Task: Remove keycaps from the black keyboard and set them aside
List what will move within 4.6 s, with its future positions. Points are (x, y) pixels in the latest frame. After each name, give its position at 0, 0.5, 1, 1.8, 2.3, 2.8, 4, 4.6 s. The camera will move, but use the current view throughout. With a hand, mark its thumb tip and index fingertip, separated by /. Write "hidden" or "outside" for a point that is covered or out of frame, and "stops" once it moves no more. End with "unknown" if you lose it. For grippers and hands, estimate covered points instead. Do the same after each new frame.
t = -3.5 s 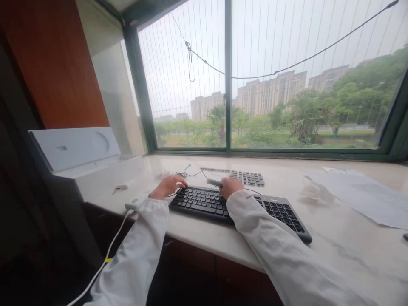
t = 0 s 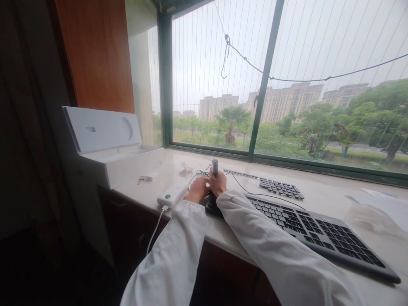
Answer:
grey-handled prying tool: (215, 168) (212, 169) (213, 166) (291, 180) (288, 182) stops
right hand: (211, 169)/(211, 178) (210, 170)/(210, 179) (212, 168)/(211, 174) (287, 183)/(288, 188) (291, 185)/(289, 190) stops

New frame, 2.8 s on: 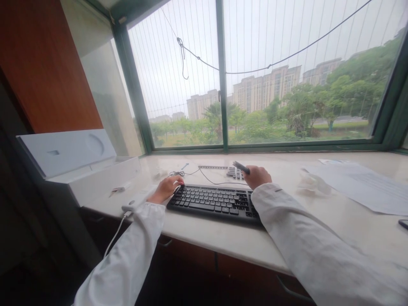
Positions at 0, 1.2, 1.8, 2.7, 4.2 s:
grey-handled prying tool: (242, 168) (242, 168) (241, 169) (236, 175) (238, 172)
black keycap: hidden hidden (184, 183) hidden (197, 167)

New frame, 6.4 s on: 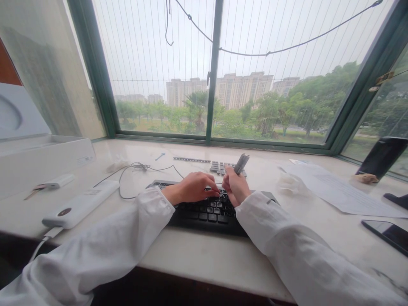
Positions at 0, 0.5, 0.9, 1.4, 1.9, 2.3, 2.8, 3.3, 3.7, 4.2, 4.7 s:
grey-handled prying tool: (240, 165) (237, 164) (235, 164) (240, 166) (235, 166) (241, 166) (244, 161) (239, 164) (237, 165) (228, 167) (223, 169)

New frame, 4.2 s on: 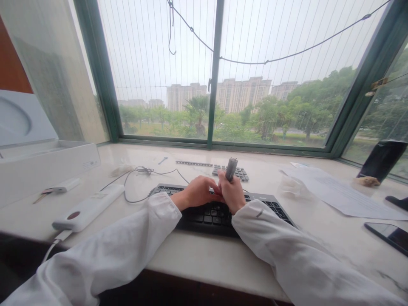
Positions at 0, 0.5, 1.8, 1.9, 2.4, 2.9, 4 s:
grey-handled prying tool: (231, 170) (226, 173) (212, 183) (210, 184) (210, 183) (213, 181) (206, 189)
left hand: (225, 200)/(223, 197) (221, 197)/(222, 198) (214, 192)/(214, 195) (213, 191)/(213, 195) (214, 192)/(212, 194) (217, 192)/(215, 194) (214, 192)/(211, 195)
right hand: (219, 171)/(222, 186) (217, 173)/(219, 186) (210, 186)/(207, 191) (210, 186)/(205, 190) (209, 186)/(205, 190) (211, 184)/(211, 191) (204, 189)/(199, 191)

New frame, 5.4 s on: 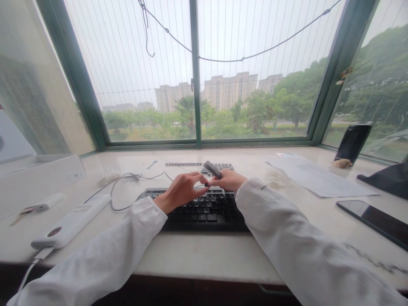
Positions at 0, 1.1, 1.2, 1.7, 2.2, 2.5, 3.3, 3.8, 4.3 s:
grey-handled prying tool: (214, 171) (226, 169) (226, 169) (225, 171) (225, 172) (225, 171) (220, 161) (219, 163) (220, 165)
black keycap: (207, 184) hidden hidden (203, 170) (203, 170) (203, 172) (203, 172) hidden hidden
left hand: (206, 188)/(206, 184) (199, 164)/(198, 164) (201, 164)/(200, 165) (201, 166)/(201, 166) (200, 166)/(200, 165) (200, 165)/(200, 164) (213, 199)/(210, 194) (204, 197)/(203, 195) (204, 196)/(203, 195)
right hand: (208, 185)/(212, 188) (236, 176)/(235, 173) (236, 176)/(234, 172) (235, 177)/(233, 172) (235, 177)/(233, 175) (235, 178)/(233, 175) (223, 164)/(223, 169) (205, 161)/(212, 175) (207, 162)/(211, 175)

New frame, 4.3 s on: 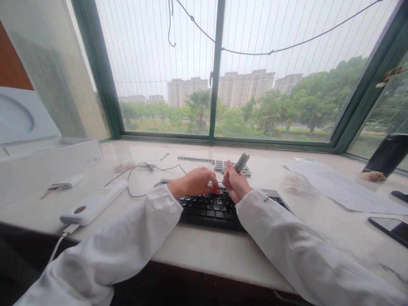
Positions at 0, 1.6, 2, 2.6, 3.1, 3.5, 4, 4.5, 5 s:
grey-handled prying tool: (241, 164) (239, 164) (233, 162) (235, 161) (239, 163) (239, 164) (233, 163) stops
right hand: (227, 159)/(230, 173) (224, 160)/(228, 173) (219, 162)/(225, 174) (220, 162)/(227, 174) (224, 163)/(229, 174) (225, 164)/(231, 173) (220, 163)/(223, 175) stops

